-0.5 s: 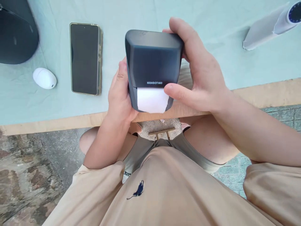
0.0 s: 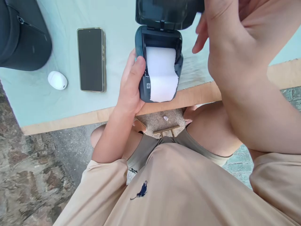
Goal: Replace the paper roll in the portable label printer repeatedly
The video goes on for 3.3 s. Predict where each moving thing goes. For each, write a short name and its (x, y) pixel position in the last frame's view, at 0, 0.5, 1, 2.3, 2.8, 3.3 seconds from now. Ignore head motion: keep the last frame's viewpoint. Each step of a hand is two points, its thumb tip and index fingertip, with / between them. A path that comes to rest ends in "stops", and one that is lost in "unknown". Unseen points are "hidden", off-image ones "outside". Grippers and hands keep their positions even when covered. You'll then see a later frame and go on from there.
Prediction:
dark portable label printer: (159, 56) (159, 51) (149, 55) (148, 54) (148, 54) (149, 58)
white paper roll with small core: (161, 68) (161, 69) (248, 20) (204, 52) hidden hidden
white label roll with wide black core: (257, 5) (257, 5) hidden (268, 3) (220, 24) (151, 52)
left hand: (134, 52)/(152, 48) (136, 54)/(154, 49) (128, 52)/(140, 45) (110, 57)/(142, 44) (126, 52)/(138, 46) (126, 59)/(137, 48)

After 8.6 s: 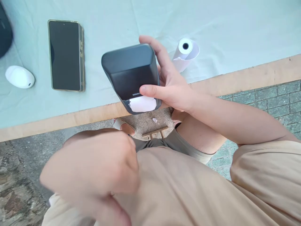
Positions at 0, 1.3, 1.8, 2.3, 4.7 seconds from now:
dark portable label printer: (133, 77) (125, 60) (129, 65) (127, 69) (119, 55)
white label roll with wide black core: (142, 104) (132, 92) (133, 93) (127, 94) (205, 35)
left hand: outside/(122, 198) (65, 39)/(80, 46) (83, 42)/(132, 56) (87, 47)/(119, 55) (92, 52)/(120, 63)
right hand: (139, 92)/(137, 39) (132, 69)/(135, 19) (129, 74)/(124, 24) (130, 84)/(113, 37) (185, 63)/(194, 24)

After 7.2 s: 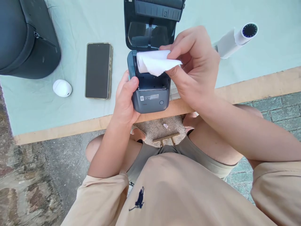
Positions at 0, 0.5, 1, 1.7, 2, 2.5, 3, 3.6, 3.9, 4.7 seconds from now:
dark portable label printer: (150, 70) (148, 68) (153, 67) (157, 84) (155, 84) (156, 84) (155, 83) (159, 72) (157, 73) (154, 79)
white paper roll with small core: (155, 63) (149, 86) (155, 87) (160, 107) (158, 107) (159, 108) (158, 105) (159, 88) (158, 86) (205, 61)
left hand: (135, 74)/(143, 67) (143, 82)/(143, 71) (151, 91)/(144, 67) (140, 102)/(143, 62) (144, 93)/(141, 62) (139, 81)/(145, 62) (135, 73)/(142, 60) (137, 89)/(146, 55) (138, 85)/(146, 57) (137, 79)/(147, 57)
right hand: (163, 66)/(164, 65) (157, 104)/(160, 95) (176, 82)/(177, 47) (164, 93)/(158, 64) (162, 91)/(157, 63) (163, 91)/(155, 65) (168, 94)/(158, 67) unknown

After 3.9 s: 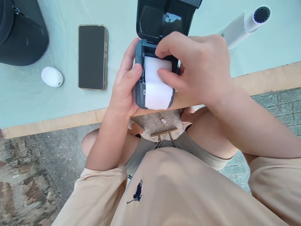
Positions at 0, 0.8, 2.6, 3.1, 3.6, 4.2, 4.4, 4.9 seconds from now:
dark portable label printer: (158, 60) (155, 67) (153, 64) (153, 62) (157, 62) (156, 71) (155, 70) (154, 74)
white paper roll with small core: (158, 75) (212, 45) hidden (204, 53) stops
white label roll with wide black core: (245, 26) (245, 26) (161, 62) (151, 75) (158, 80) (159, 91) (159, 92) (155, 97)
left hand: (136, 73)/(145, 41) (135, 65)/(147, 41) (138, 63)/(144, 43) (144, 79)/(138, 43) (154, 93)/(148, 43) (153, 94)/(147, 44) (159, 71)/(139, 8) (150, 77)/(148, 55)
right hand: (162, 72)/(159, 56) (212, 45)/(209, 34) (167, 59)/(160, 63) (151, 98)/(158, 88) (189, 35)/(175, 34) (170, 72)/(169, 74) (167, 77)/(162, 70) (159, 84)/(156, 62)

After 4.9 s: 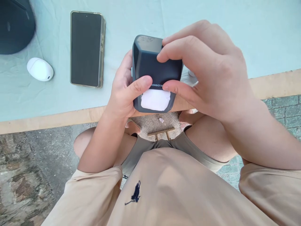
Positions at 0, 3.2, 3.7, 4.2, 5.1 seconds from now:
dark portable label printer: (156, 73) (166, 62) (162, 64) (161, 64) (162, 61)
white paper roll with small core: (192, 74) (192, 74) (226, 44) hidden (163, 83)
white label roll with wide black core: (156, 100) (253, 29) stops
left hand: (150, 76)/(149, 52) (148, 51)/(163, 48) (140, 54)/(159, 51) (150, 63)/(157, 52) (156, 97)/(138, 32)
right hand: (160, 85)/(158, 60) (229, 57)/(247, 7) (203, 57)/outside (180, 74)/(166, 41) (202, 44)/outside

